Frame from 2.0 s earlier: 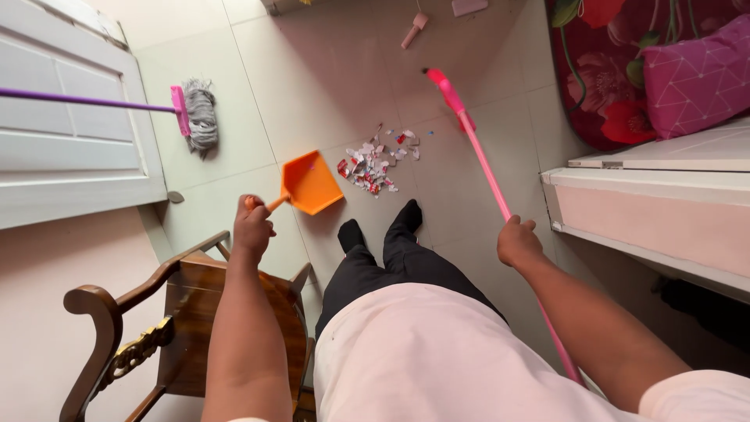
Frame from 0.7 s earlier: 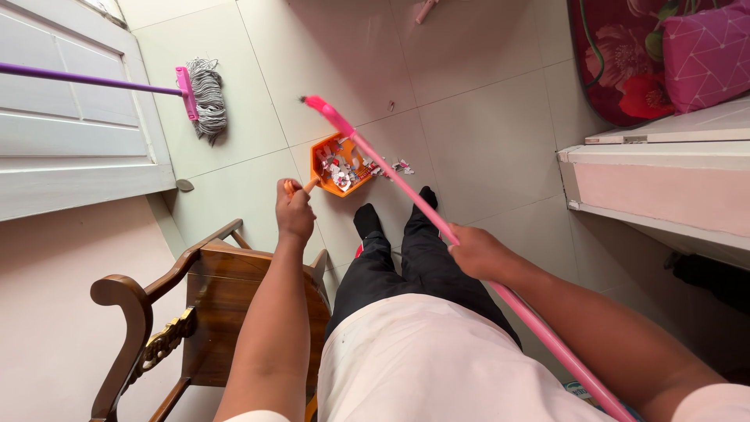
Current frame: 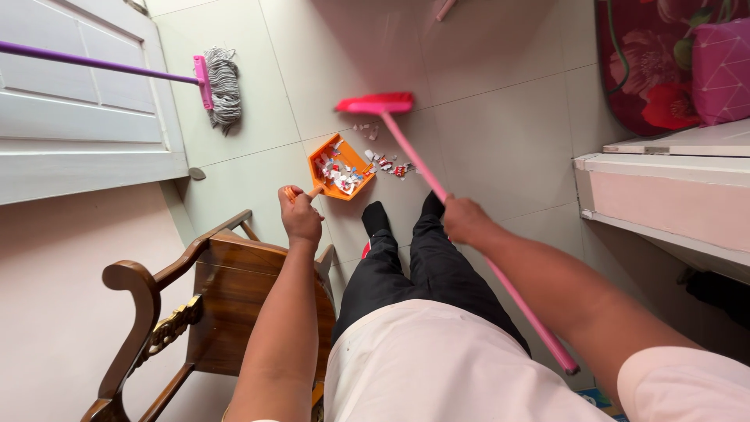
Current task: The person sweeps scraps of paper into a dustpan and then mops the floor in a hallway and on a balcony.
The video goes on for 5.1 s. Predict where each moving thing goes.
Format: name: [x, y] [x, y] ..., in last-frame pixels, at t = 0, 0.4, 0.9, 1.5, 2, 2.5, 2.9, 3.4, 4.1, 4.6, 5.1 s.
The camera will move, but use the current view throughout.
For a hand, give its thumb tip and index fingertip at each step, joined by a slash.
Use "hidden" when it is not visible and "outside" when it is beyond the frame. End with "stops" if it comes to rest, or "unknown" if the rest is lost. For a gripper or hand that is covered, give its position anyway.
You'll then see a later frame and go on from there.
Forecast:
pink broom: [380, 107] [332, 142] [438, 135] [336, 154] [359, 131] [318, 166] [355, 138] [319, 181] [316, 175] [300, 115] [253, 12]
orange long-handled dustpan: [340, 169] [339, 172] [337, 182] [334, 185] [332, 184] [329, 188] [328, 192] [321, 196] [315, 195] [303, 189] [234, 96]
pile of paper scraps: [345, 172] [342, 175] [339, 186] [331, 192] [314, 207] [314, 207] [314, 207] [314, 207] [295, 211] [259, 213] [121, 71]
left hand: [303, 196]/[301, 191] [304, 195]/[303, 189] [304, 203]/[302, 201] [308, 197]/[306, 198] [292, 208]/[293, 206] [300, 218]/[299, 215] [289, 218]/[287, 217] [288, 225]/[285, 223] [279, 231]/[277, 227] [251, 235]/[248, 232] [195, 155]/[191, 151]
right hand: [454, 216]/[453, 202] [451, 252]/[443, 228] [493, 262]/[493, 252] [432, 265]/[424, 259] [457, 257]/[455, 233] [438, 264]/[433, 246] [470, 263]/[466, 235] [438, 277]/[434, 272] [433, 268]/[427, 255] [436, 229]/[427, 203] [346, 59]/[346, 71]

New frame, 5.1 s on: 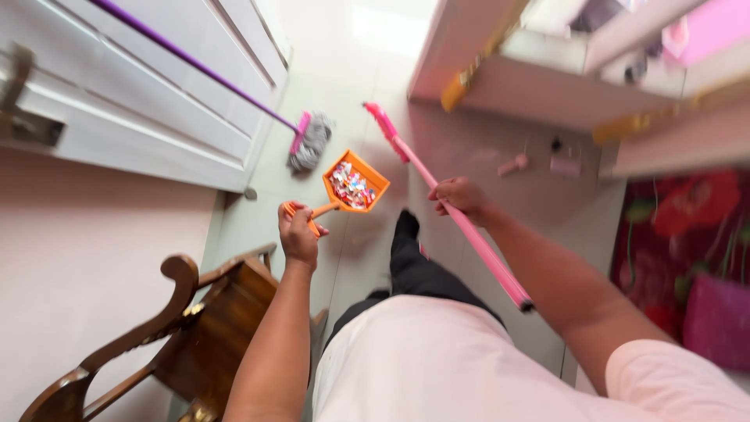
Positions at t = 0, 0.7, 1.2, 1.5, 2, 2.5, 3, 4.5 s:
pink broom: [389, 132] [367, 45] outside outside outside outside outside outside
orange long-handled dustpan: [354, 184] [327, 49] outside outside outside outside outside hidden
pile of paper scraps: [352, 185] outside outside outside outside outside outside hidden
left hand: [304, 210]/[302, 206] outside outside outside outside outside outside outside
right hand: [437, 191]/[432, 197] outside outside outside outside outside outside outside

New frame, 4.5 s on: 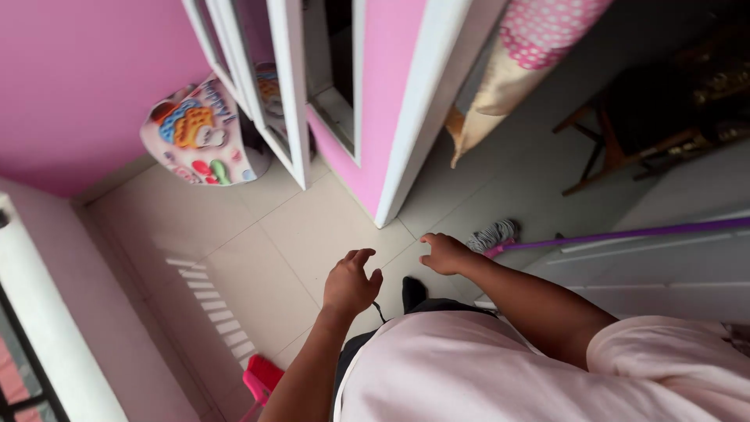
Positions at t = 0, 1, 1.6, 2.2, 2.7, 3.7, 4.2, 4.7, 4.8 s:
string mop with purple handle: [498, 246] [498, 246] [557, 222] [406, 275] [224, 304] [300, 309] [210, 360] [277, 302] [274, 308]
left hand: [377, 273]/[372, 256] [551, 215]/[556, 201] [521, 224]/[526, 206] [409, 262]/[413, 245] [336, 291]/[326, 281] [395, 257]/[381, 260] [383, 313]/[369, 314] [354, 382]/[346, 387] [340, 373]/[334, 376]
right hand: [422, 261]/[424, 240] [702, 207]/[746, 211] [578, 196]/[576, 191] [397, 255]/[399, 262] [418, 355]/[399, 331] [466, 231]/[452, 236] [347, 275]/[335, 267] [482, 220]/[465, 209] [483, 233]/[466, 221]

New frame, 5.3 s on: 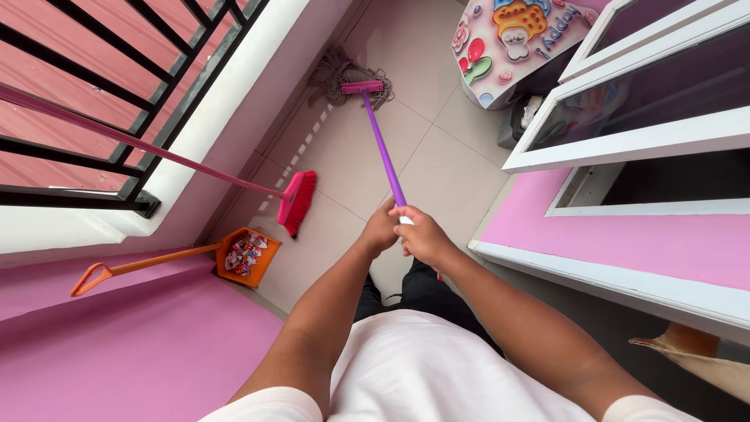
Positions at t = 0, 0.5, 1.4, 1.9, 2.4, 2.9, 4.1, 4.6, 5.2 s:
string mop with purple handle: [362, 88] [398, 126] outside outside outside outside [403, 197] [425, 329] [421, 349]
left hand: [408, 219]/[401, 199] [446, 200]/[429, 212] [432, 88]/[420, 90] [439, 76]/[420, 89] [422, 30]/[419, 17] [447, 92]/[424, 92] [464, 230]/[451, 236] [504, 335]/[491, 338] [452, 318]/[448, 313]
right hand: [396, 228]/[388, 215] [445, 265]/[463, 254] [406, 96]/[428, 100] [397, 47]/[430, 53] outside/[409, 4] [408, 63]/[438, 67] [475, 300]/[500, 288] outside outside/[516, 416]

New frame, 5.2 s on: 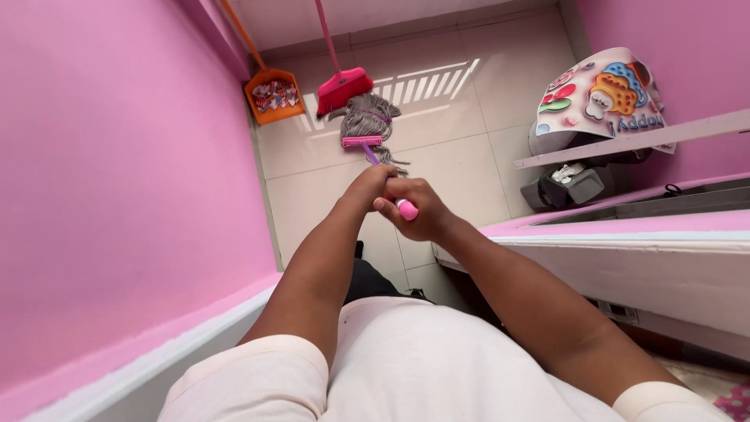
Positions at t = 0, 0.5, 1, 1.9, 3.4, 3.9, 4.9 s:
string mop with purple handle: [362, 141] [412, 282] [365, 250] outside outside outside outside
left hand: [394, 182]/[394, 178] [453, 293]/[449, 286] [408, 264]/[404, 259] outside outside outside outside
right hand: [374, 205]/[391, 209] [457, 345]/[484, 341] [408, 324]/[428, 322] outside outside outside outside

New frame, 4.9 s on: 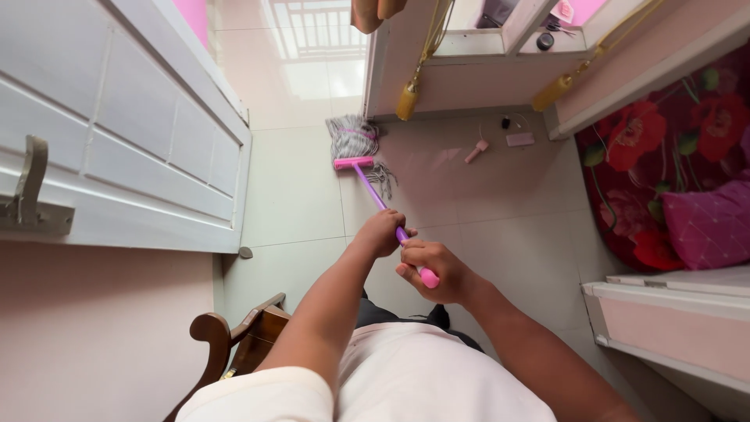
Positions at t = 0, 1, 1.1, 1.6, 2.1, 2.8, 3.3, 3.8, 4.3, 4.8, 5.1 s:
string mop with purple handle: [353, 162] [385, 226] [420, 233] [482, 188] [479, 203] [557, 230] [610, 295] [668, 376] [711, 352] [625, 349] [625, 406]
left hand: [411, 232]/[397, 232] [447, 265]/[433, 273] [477, 272]/[462, 279] [499, 259]/[489, 259] [498, 286]/[486, 280] [522, 309]/[515, 303] [559, 367]/[552, 356] [565, 403]/[564, 398] [576, 355]/[573, 336] [535, 318]/[535, 319] [516, 354]/[518, 349]
right hand: [396, 270]/[414, 272] [479, 327]/[500, 319] [513, 329]/[535, 324] [521, 302]/[541, 306] [527, 312]/[545, 320] [555, 321]/[564, 338] [627, 394]/[643, 420] outside [644, 338]/[645, 352] [645, 330]/[644, 337] [631, 360]/[626, 368]

